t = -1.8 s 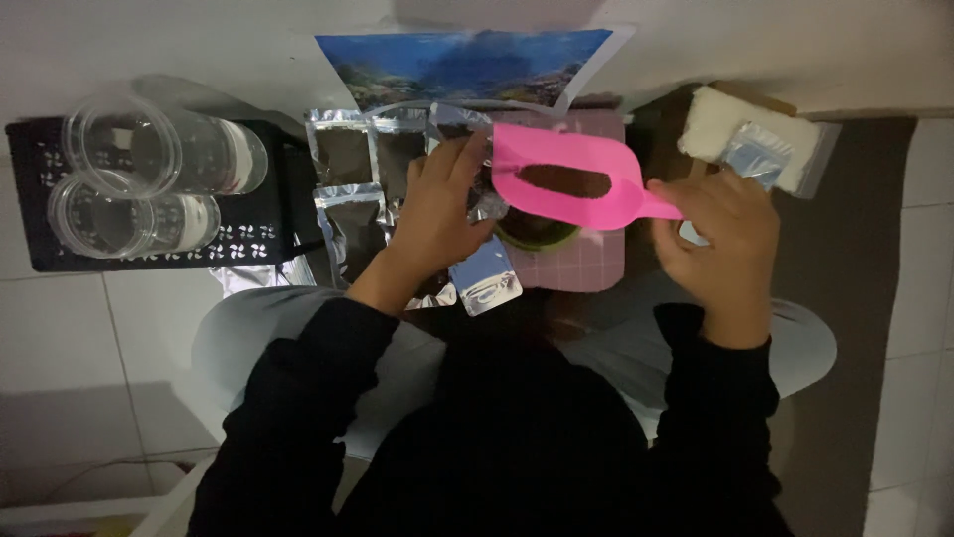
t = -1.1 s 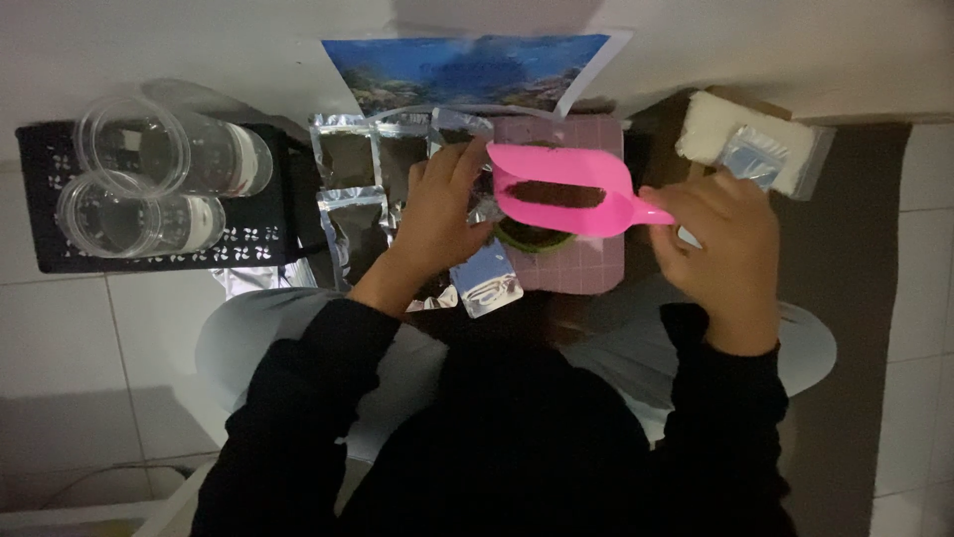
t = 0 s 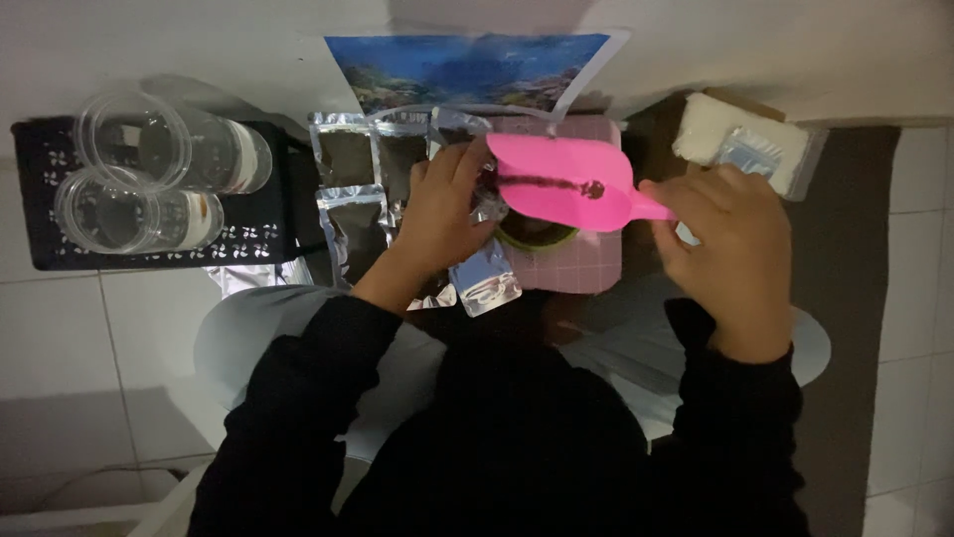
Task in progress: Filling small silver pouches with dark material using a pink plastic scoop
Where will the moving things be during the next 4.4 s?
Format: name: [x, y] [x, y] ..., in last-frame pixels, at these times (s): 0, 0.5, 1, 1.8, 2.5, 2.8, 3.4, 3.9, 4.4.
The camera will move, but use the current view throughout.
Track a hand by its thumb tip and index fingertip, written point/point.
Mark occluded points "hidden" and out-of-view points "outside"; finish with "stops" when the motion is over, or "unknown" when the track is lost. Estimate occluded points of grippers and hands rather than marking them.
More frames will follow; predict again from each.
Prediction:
pink plastic scoop: [569, 185] [569, 194] [615, 166] [547, 199] [579, 204] [586, 190] [591, 180] [575, 185] [571, 190]
silver pouch with clear front: [486, 194] [484, 196] [483, 179] [476, 175] [475, 176] [475, 178] [483, 185] [484, 193] [484, 195]
left hand: [494, 220]/[488, 137] [494, 221]/[488, 136] [487, 212]/[476, 133] [485, 206]/[466, 121] [485, 204]/[465, 124] [484, 203]/[467, 125] [491, 214]/[482, 136] stops
right hand: [663, 201]/[639, 193] [659, 212]/[637, 194] [680, 204]/[683, 183] [580, 227]/[582, 210] [613, 245]/[621, 227] [622, 237]/[635, 219] [642, 215]/[652, 202] [658, 200]/[643, 195] [658, 204]/[642, 199]

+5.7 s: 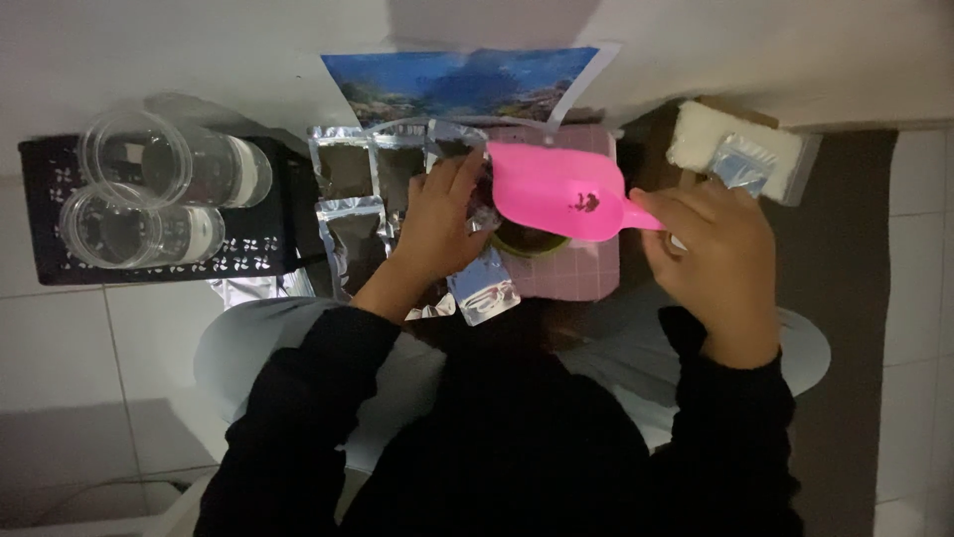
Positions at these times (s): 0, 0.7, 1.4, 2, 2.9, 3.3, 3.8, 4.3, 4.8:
pink plastic scoop: [565, 194] [560, 204] [611, 189] [558, 213] [558, 210] [582, 210] [593, 201] [583, 187] [572, 192]
silver pouch with clear front: [481, 203] [484, 208] [478, 190] [473, 183] [469, 181] [469, 182] [469, 184] [480, 198] [483, 204]
left hand: [487, 233]/[481, 150] [492, 231]/[480, 154] [481, 214]/[468, 141] [483, 216]/[461, 139] [485, 205]/[460, 131] [485, 209]/[461, 131] [480, 207]/[459, 135] [493, 222]/[477, 146] [492, 226]/[482, 146]
right hand: [657, 218]/[634, 197] [652, 218]/[624, 202] [663, 223]/[665, 193] [602, 220]/[593, 204] [602, 239]/[604, 218] [617, 246]/[626, 225] [628, 236]/[643, 216] [627, 215]/[637, 199] [637, 207]/[633, 197]

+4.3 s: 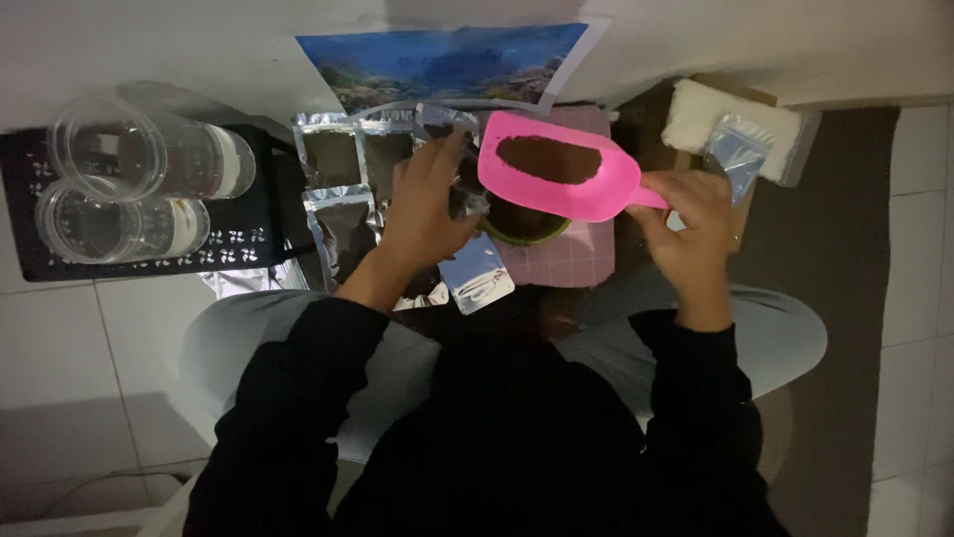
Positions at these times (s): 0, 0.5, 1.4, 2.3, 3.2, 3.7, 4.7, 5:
pink plastic scoop: [569, 170] [545, 178] [537, 195] [527, 246] stops
silver pouch with clear front: [467, 185] [470, 190] [473, 196] [455, 170] [487, 146] [499, 147] [455, 216] [454, 220]
left hand: [481, 209]/[461, 131] [481, 213]/[466, 131] [481, 216]/[473, 138] [492, 190]/[425, 117] [444, 151]/[444, 144] [445, 165]/[459, 158] [457, 171]/[453, 161] [460, 174]/[457, 164]
right hand: [617, 198]/[627, 181] [626, 189]/[622, 179] [655, 196]/[615, 188] [474, 214]/[479, 213] [514, 134]/[505, 160] [562, 110]/[553, 121] [471, 168]/[477, 172] [462, 176]/[471, 177]

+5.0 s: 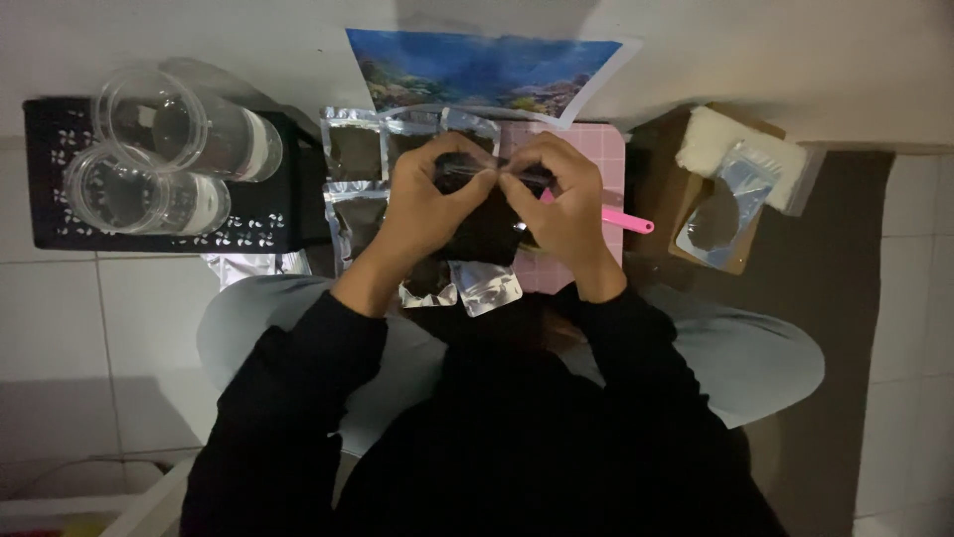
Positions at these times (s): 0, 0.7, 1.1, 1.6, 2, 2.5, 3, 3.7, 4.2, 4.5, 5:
silver pouch with clear front: [486, 213] [483, 206] [477, 212] [468, 211] [462, 206] [445, 216] [407, 188] [384, 170] stops
silver pouch with clear front: [487, 285] [487, 285] [487, 285] [487, 285] [487, 285] [487, 285] [487, 285] [487, 285] [464, 255] [468, 262] [462, 278]
left hand: [495, 169]/[493, 160] [477, 161]/[478, 154] [472, 164]/[475, 162] [468, 164]/[470, 162] [450, 152]/[452, 154] [423, 144]/[423, 149] [376, 167]/[369, 202] [353, 180]/[355, 153] [358, 183]/[360, 158] [430, 233]/[425, 236] [436, 248]/[433, 238]
right hand: [499, 171]/[506, 173] [505, 162]/[505, 168] [495, 164]/[495, 170] [475, 171]/[487, 172] [469, 156]/[482, 165] [457, 151]/[481, 167] [426, 148]/[438, 141] [432, 196]/[430, 167] [463, 318]/[471, 250] [479, 297]/[468, 270] [445, 346]/[463, 281]

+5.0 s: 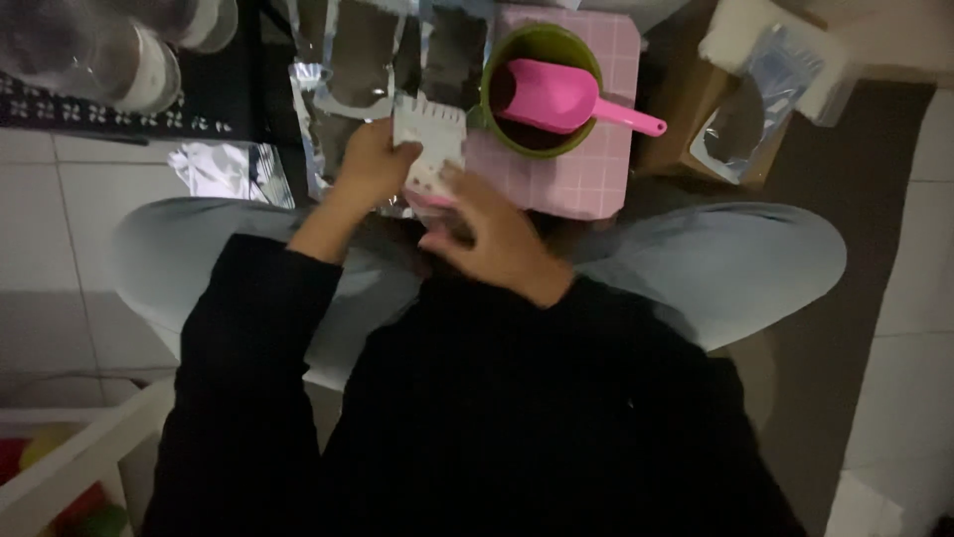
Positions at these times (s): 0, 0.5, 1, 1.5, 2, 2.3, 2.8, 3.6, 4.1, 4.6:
silver pouch with clear front: [432, 149] [505, 71] outside outside outside outside outside outside outside outside
left hand: [415, 147]/[414, 138] [477, 52]/[462, 45] [544, 21]/[522, 26] [493, 37]/[490, 53] [503, 46]/[497, 65] [507, 40]/[508, 57] [543, 77]/[528, 94] outside [534, 113]/[532, 11] [529, 111]/[542, 7]
right hand: [418, 244]/[440, 172] [518, 50]/[533, 59] [529, 49]/[539, 42] [511, 56]/[519, 60] [522, 27]/[533, 47] [529, 26]/[545, 40] [552, 41]/outside [536, 33]/[595, 48] [541, 63]/[543, 55] [512, 81]/[524, 60]

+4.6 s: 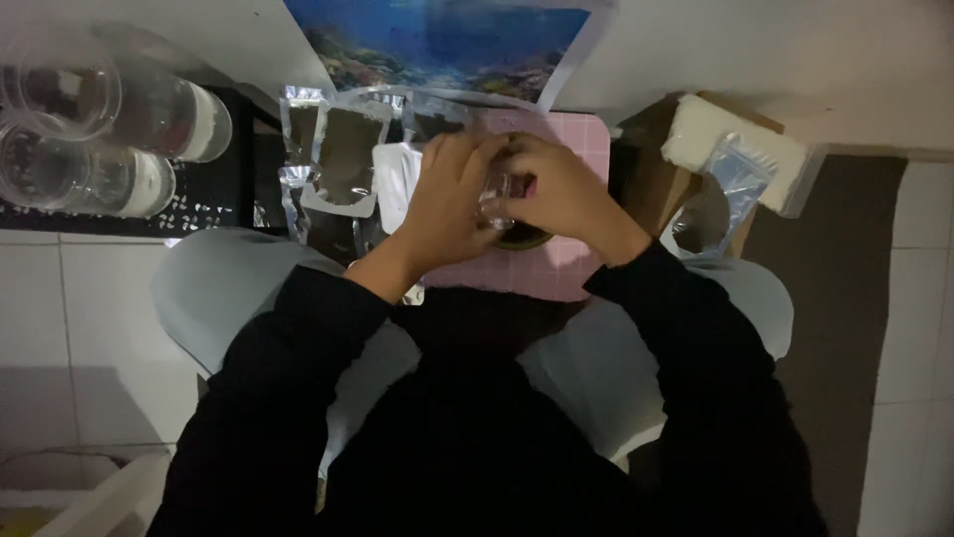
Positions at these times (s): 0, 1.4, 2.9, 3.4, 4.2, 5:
pink plastic scoop: [528, 189] [562, 194] [563, 134] [563, 134] [536, 139] [581, 131]
silver pouch with clear front: [489, 188] [433, 177] [441, 185] [444, 183] [438, 162] [446, 155]
green bowl of dark material: [519, 200] [519, 200] [512, 154] [517, 147] stops
left hand: [500, 218]/[506, 137] [467, 202]/[424, 138] [459, 209]/[437, 161] [469, 209]/[439, 154] [461, 187]/[433, 115] [462, 179]/[449, 109]
right hand: [477, 204]/[490, 181] [643, 241]/[633, 218] [564, 181]/[567, 202] [565, 190]/[566, 197] [577, 146]/[602, 166] [620, 156]/[650, 178]

